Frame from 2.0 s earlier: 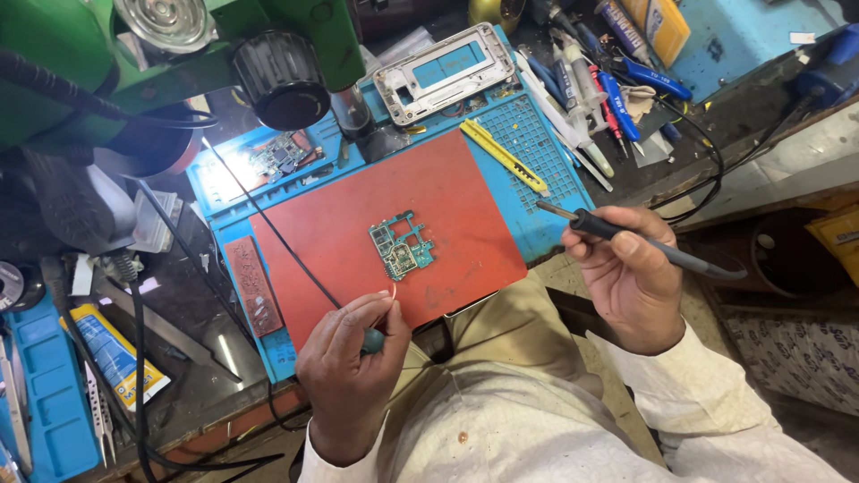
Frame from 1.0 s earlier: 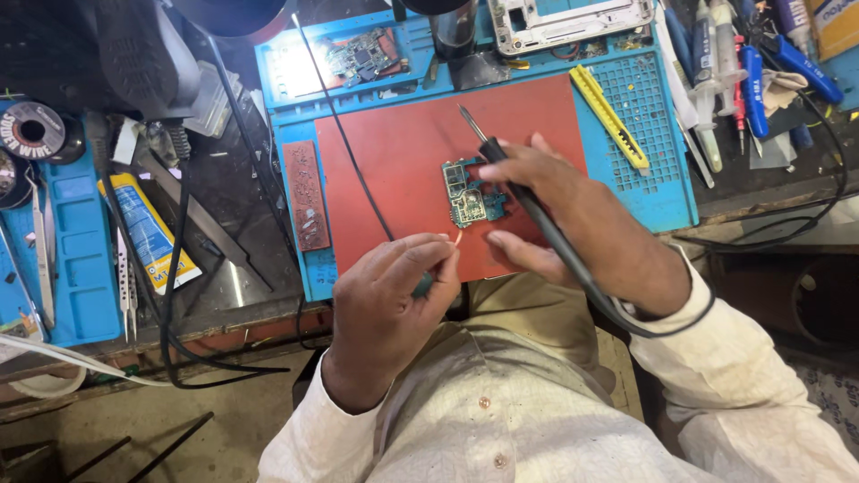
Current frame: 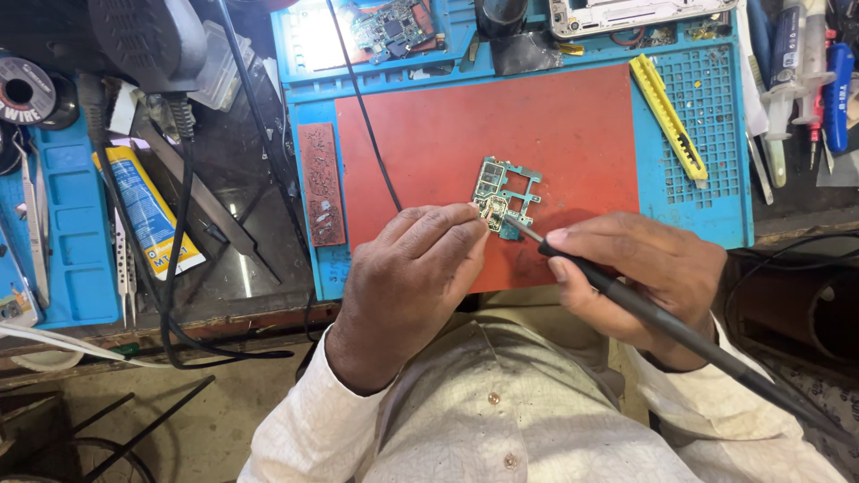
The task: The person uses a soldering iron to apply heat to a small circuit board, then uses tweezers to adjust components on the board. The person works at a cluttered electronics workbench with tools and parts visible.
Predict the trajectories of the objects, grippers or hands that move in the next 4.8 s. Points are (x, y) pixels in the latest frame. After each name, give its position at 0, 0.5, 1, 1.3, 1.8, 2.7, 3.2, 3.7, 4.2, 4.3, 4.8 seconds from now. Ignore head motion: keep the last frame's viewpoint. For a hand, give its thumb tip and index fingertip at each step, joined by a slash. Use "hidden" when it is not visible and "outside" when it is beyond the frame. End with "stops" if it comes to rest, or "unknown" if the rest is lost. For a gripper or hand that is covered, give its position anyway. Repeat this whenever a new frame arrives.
black soldering iron: (625, 298) (622, 283) (630, 278) (630, 280) (639, 275) (647, 269) (652, 260) stops
teal spool of copper desoldering wick: (485, 215) (494, 209) (499, 210) (498, 211) (508, 210) (520, 214) (533, 213) (536, 211) stops
left hand: (480, 248)/(483, 226) (490, 245)/(491, 222) (498, 240)/(495, 221) (499, 241)/(496, 220) (511, 237)/(504, 220) (525, 258)/(528, 238) (535, 263)/(537, 249) (542, 260)/(540, 246) (539, 257)/(541, 243) (541, 253)/(539, 241) (542, 250)/(536, 240)
right hand: (561, 263)/(562, 234) (553, 252)/(556, 223) (558, 257)/(560, 223) (560, 253)/(561, 224) (571, 252)/(573, 224) (578, 247)/(581, 216) (578, 240)/(583, 209) (581, 238)/(587, 207) stops

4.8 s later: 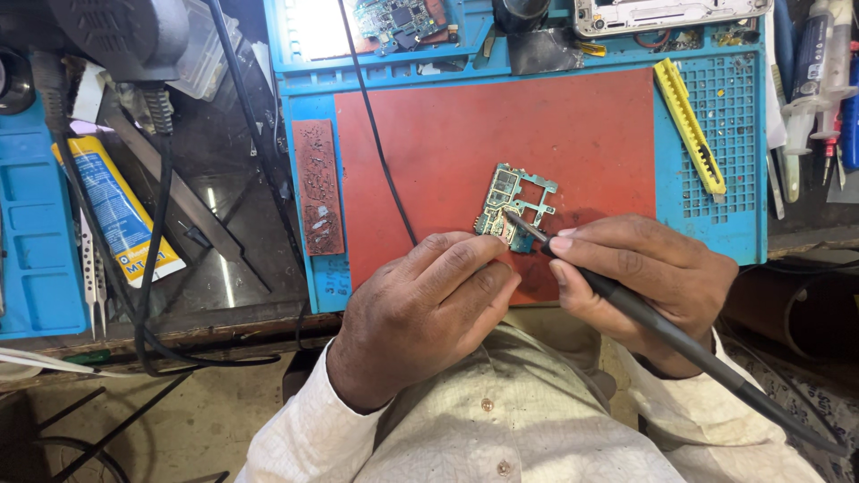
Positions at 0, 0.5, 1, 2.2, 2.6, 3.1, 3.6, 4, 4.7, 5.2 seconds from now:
right hand: (556, 267)/(563, 239) (550, 267)/(560, 236) (551, 264)/(563, 234) (542, 277)/(547, 251) (540, 276)/(545, 251) (546, 275)/(554, 250) (550, 277)/(557, 256) (552, 274)/(560, 252) (562, 268)/(569, 242) (559, 270)/(564, 247)

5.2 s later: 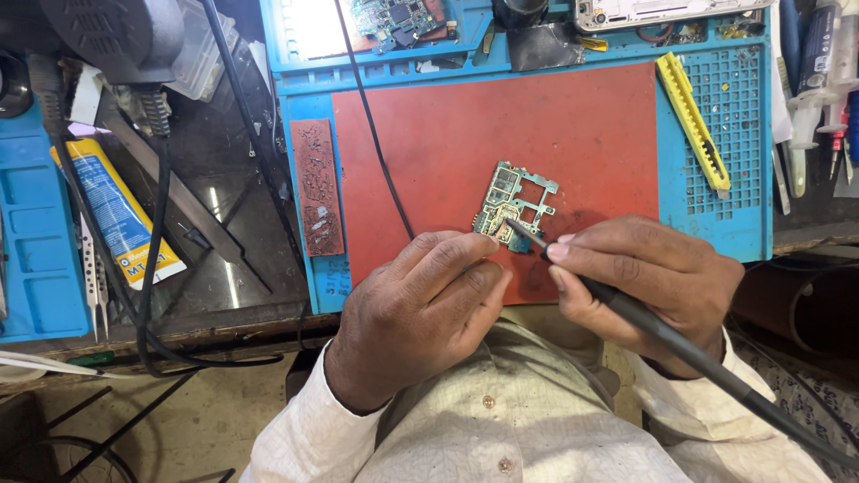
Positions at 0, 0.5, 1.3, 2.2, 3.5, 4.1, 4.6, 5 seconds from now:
black soldering iron: (627, 306) (623, 308) (596, 287) (639, 279) (669, 319) (671, 316) (677, 312) (669, 310)
small green circuit board: (515, 205) (515, 205) (522, 222) (536, 226) (539, 216) stops
teal spool of copper desoldering wick: (494, 233) (493, 237) (452, 308) (522, 267) (538, 242) stops
left hand: (500, 282)/(496, 273) (497, 281)/(495, 271) (485, 276)/(482, 273) (513, 289)/(513, 283) (537, 272)/(539, 254) (536, 275)/(540, 255) (539, 278)/(543, 259) (539, 282)/(544, 259)
right hand: (556, 270)/(561, 248) (557, 270)/(560, 247) (526, 267)/(575, 211) (564, 280)/(607, 193) (597, 282)/(606, 257) (601, 281)/(603, 257) (600, 277)/(609, 249) (596, 273)/(603, 247)

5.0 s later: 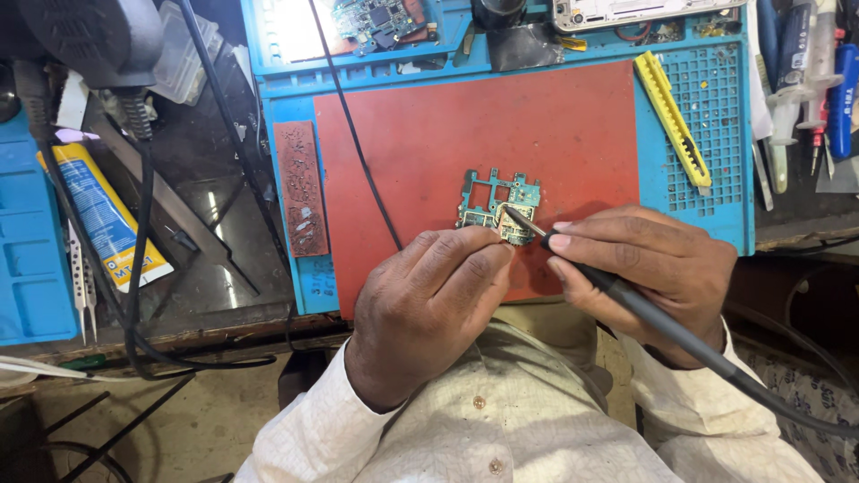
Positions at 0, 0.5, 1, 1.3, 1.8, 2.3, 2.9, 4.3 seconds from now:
black soldering iron: (625, 295) (629, 292) (621, 293) (620, 294) (627, 291) (640, 300) (641, 305) (652, 293)
teal spool of copper desoldering wick: (499, 231) (498, 228) (495, 232) (497, 235) (495, 231) (506, 241) (507, 244) (516, 253)
left hand: (502, 270)/(504, 247) (507, 266)/(506, 248) (511, 269)/(502, 256) (515, 268)/(501, 257) (517, 269)/(500, 256) (518, 273)/(503, 255) (518, 278)/(504, 261) (524, 283)/(513, 267)
right hand: (559, 261)/(563, 235) (561, 261)/(562, 235) (552, 264)/(556, 237) (554, 269)/(555, 241) (557, 263)/(562, 235) (576, 270)/(580, 238) (570, 272)/(575, 243) (578, 266)/(585, 241)

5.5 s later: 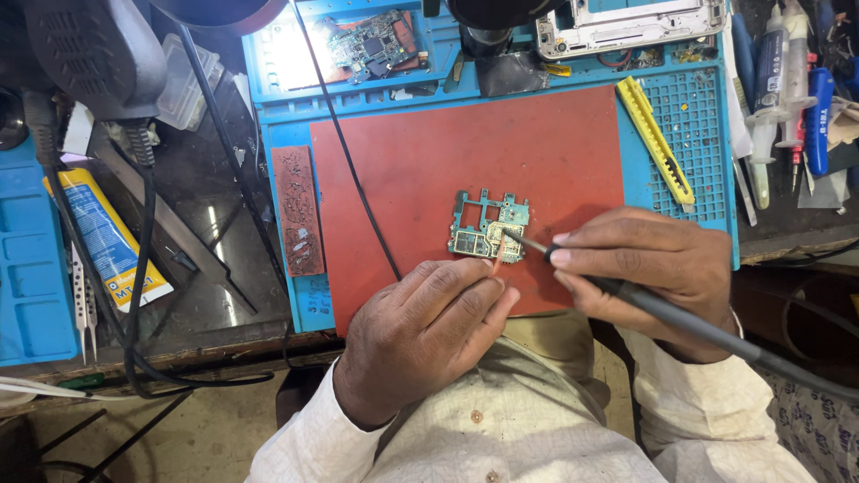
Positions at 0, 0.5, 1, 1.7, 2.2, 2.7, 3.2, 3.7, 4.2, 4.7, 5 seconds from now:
black soldering iron: (631, 293) (627, 294) (621, 295) (616, 291) (622, 299) (613, 303) (627, 312) (612, 300) (559, 282) (634, 303) (617, 319)
small green circuit board: (489, 225) (489, 225) (489, 225) (489, 225) (489, 225) (489, 225) (489, 225) (489, 225) (475, 242) (491, 236) (491, 236)
teal spool of copper desoldering wick: (495, 267) (500, 273) (498, 273) (488, 261) (489, 262) (487, 267) (490, 265) (441, 326) (405, 328) (427, 301) (439, 288)
left hand: (511, 299)/(498, 283) (511, 303)/(498, 287) (511, 304)/(497, 290) (505, 295)/(491, 285) (508, 293)/(494, 283) (506, 299)/(492, 289) (505, 297)/(494, 284) (473, 292)/(466, 288) (446, 296)/(431, 294) (464, 274)/(455, 269) (477, 263)/(465, 258)
right hand: (560, 284)/(561, 256) (559, 285)/(558, 254) (555, 286)/(553, 257) (554, 274)/(550, 250) (551, 275)/(552, 252) (545, 280)/(544, 258) (561, 286)/(559, 263) (541, 273)/(561, 230) (482, 287)/(518, 195) (591, 270)/(607, 223) (556, 284)/(565, 257)

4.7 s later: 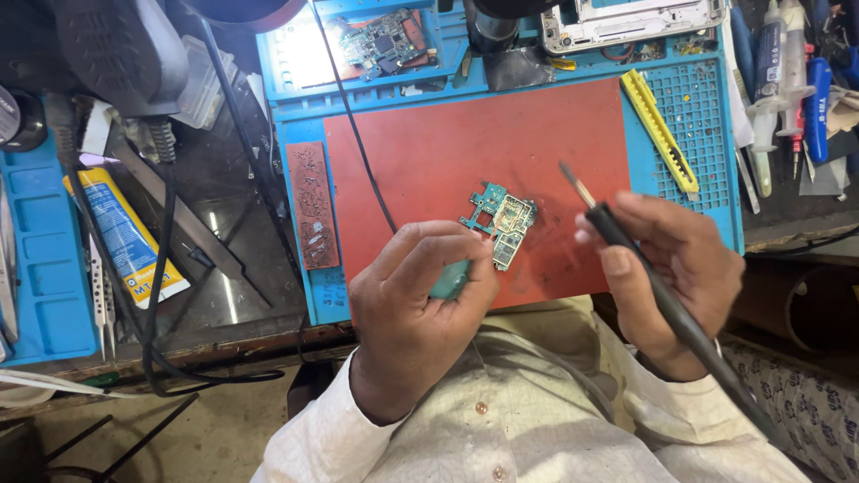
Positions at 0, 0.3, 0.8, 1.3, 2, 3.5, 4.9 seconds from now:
black soldering iron: (647, 276) (631, 293) (617, 290) (617, 290) (626, 286) (619, 276) (621, 290)
teal spool of copper desoldering wick: (448, 279) (460, 267) (459, 265) (462, 271) (464, 266) (478, 270) (477, 270)
left hand: (483, 254)/(476, 246) (494, 243)/(485, 237) (493, 241)/(483, 235) (499, 246)/(487, 236) (499, 241)/(488, 229) (518, 252)/(500, 238) (515, 253)/(497, 239)
right hand: (604, 248)/(618, 202) (570, 263)/(579, 236) (556, 264)/(564, 234) (555, 255)/(559, 229) (562, 256)/(572, 228) (557, 245)/(562, 222) (557, 257)/(563, 231)

